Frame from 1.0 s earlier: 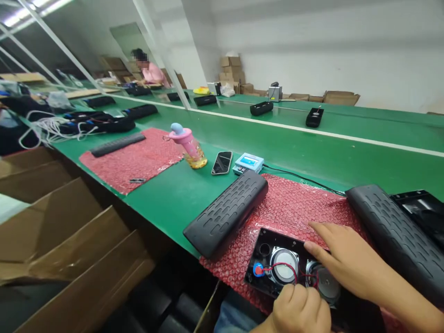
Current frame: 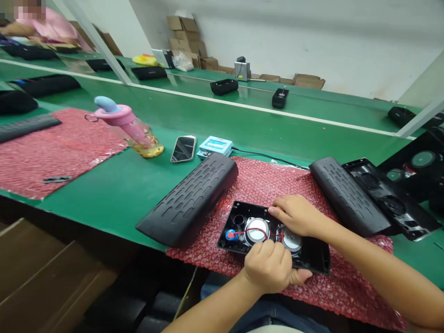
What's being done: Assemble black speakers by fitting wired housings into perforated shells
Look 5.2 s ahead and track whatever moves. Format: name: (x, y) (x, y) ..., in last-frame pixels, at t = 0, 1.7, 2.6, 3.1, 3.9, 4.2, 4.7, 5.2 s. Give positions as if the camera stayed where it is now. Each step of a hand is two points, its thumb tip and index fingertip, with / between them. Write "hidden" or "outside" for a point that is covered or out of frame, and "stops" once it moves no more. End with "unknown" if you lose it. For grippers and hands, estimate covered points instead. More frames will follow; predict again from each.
black wired speaker housing: (275, 239) (310, 286) (285, 280) (282, 270) (277, 271) (284, 271) (282, 269) (284, 243)
black perforated shell: (388, 197) (330, 212) (286, 231) (284, 230) (283, 232) (283, 232) (281, 233) (288, 218)
left hand: (313, 278)/(284, 266) (243, 293)/(241, 210) (236, 255)/(251, 214) (241, 257)/(255, 200) (237, 257)/(256, 204) (238, 253)/(255, 202) (243, 259)/(256, 205) (207, 205)/(201, 166)
right hand: (270, 208)/(278, 214) (295, 187)/(271, 181) (316, 263)/(309, 223) (313, 261)/(307, 222) (312, 268)/(305, 226) (349, 229)/(323, 180) (272, 252)/(266, 211) (267, 244)/(251, 204)

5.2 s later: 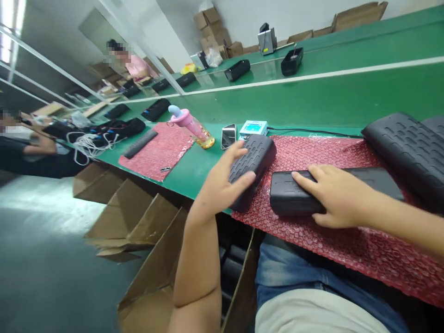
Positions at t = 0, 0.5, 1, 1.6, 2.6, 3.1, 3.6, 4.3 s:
black wired speaker housing: (333, 209) (331, 190) (335, 191) (336, 190) (322, 179) (325, 177) (318, 177) (317, 177)
black perforated shell: (334, 189) (330, 178) (332, 179) (332, 179) (325, 173) (329, 172) (322, 171) (322, 172)
assembled black speaker: (251, 169) (244, 172) (238, 170) (237, 169) (234, 168) stops
left hand: (253, 174)/(244, 141) (252, 178)/(242, 146) (245, 170)/(235, 146) (248, 161)/(235, 149) (239, 175)/(234, 145) (239, 172)/(233, 143) stops
right hand: (312, 212)/(293, 175) (310, 186)/(293, 167) (309, 188)/(293, 165) (310, 188)/(295, 169) (304, 181)/(292, 165) (302, 177)/(294, 165) (299, 178)/(291, 164) (297, 177)/(290, 166)

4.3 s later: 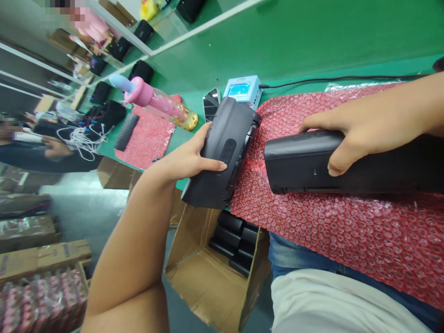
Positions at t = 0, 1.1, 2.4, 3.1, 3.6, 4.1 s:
black wired speaker housing: (352, 181) (355, 176) (354, 177) (356, 178) (370, 180) hidden
black perforated shell: (352, 155) (355, 151) (354, 151) (356, 152) (372, 154) hidden
right hand: (310, 167)/(299, 145) (313, 157)/(303, 139) (310, 158)/(303, 142) (318, 164)/(303, 143) (318, 163)/(304, 145) unknown

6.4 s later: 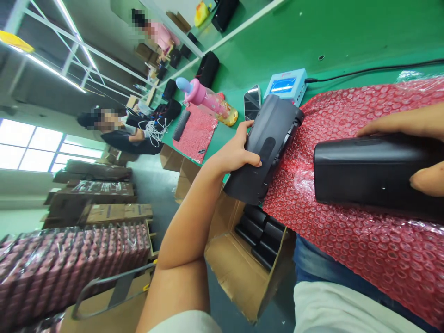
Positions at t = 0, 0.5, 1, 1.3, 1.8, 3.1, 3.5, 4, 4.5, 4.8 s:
black wired speaker housing: hidden hidden hidden outside (440, 228) outside outside outside outside outside
black perforated shell: hidden hidden hidden outside (437, 189) outside outside outside outside outside
assembled black speaker: (265, 150) (265, 150) (263, 152) (260, 153) (248, 158) (259, 198) hidden hidden hidden hidden
left hand: (261, 162)/(257, 123) (260, 163)/(256, 124) (261, 161)/(255, 123) (262, 160)/(256, 120) (266, 155)/(256, 119) (299, 175)/(277, 118) (306, 146)/(349, 78) outside outside outside/(443, 152)

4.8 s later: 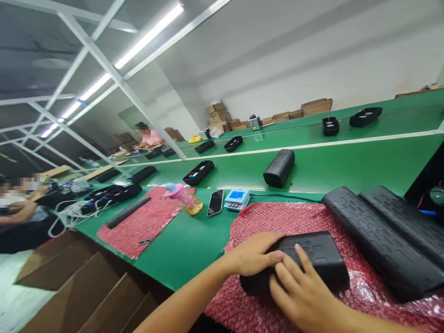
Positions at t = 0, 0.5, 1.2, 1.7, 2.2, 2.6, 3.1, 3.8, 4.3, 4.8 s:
black wired speaker housing: (295, 282) (282, 262) (279, 224) (282, 213) (275, 214) (275, 216) (276, 215) (273, 214) (274, 215) (272, 218)
black perforated shell: (297, 261) (278, 241) (280, 218) (281, 208) (275, 208) (275, 211) (276, 210) (273, 209) (273, 210) (270, 212)
left hand: (284, 257)/(288, 237) (270, 273)/(275, 222) (278, 241)/(269, 200) (288, 232)/(270, 199) (284, 237)/(265, 205) (284, 244)/(264, 208) (283, 246)/(264, 208) (281, 241)/(265, 205) (283, 237)/(264, 205) (279, 235)/(261, 202)
right hand: (278, 292)/(271, 280) (294, 242)/(304, 214) (283, 210)/(291, 186) (275, 220)/(289, 180) (273, 234)/(288, 187) (274, 242)/(290, 191) (274, 242)/(290, 192) (272, 236)/(287, 190) (272, 231)/(285, 184) (269, 224)/(284, 183)

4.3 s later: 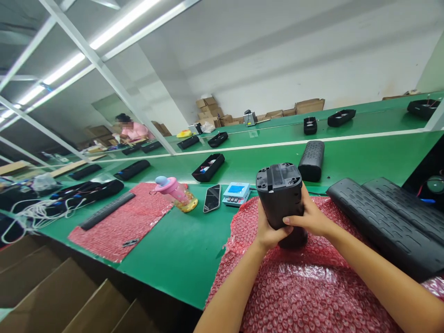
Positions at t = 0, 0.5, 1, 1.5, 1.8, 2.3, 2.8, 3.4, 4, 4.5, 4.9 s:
left hand: (292, 227)/(270, 196) (289, 225)/(266, 193) stops
right hand: (284, 220)/(294, 173) (280, 213)/(291, 173) (281, 211)/(295, 174) (283, 228)/(294, 174) (285, 229)/(295, 177) (287, 228)/(294, 177) stops

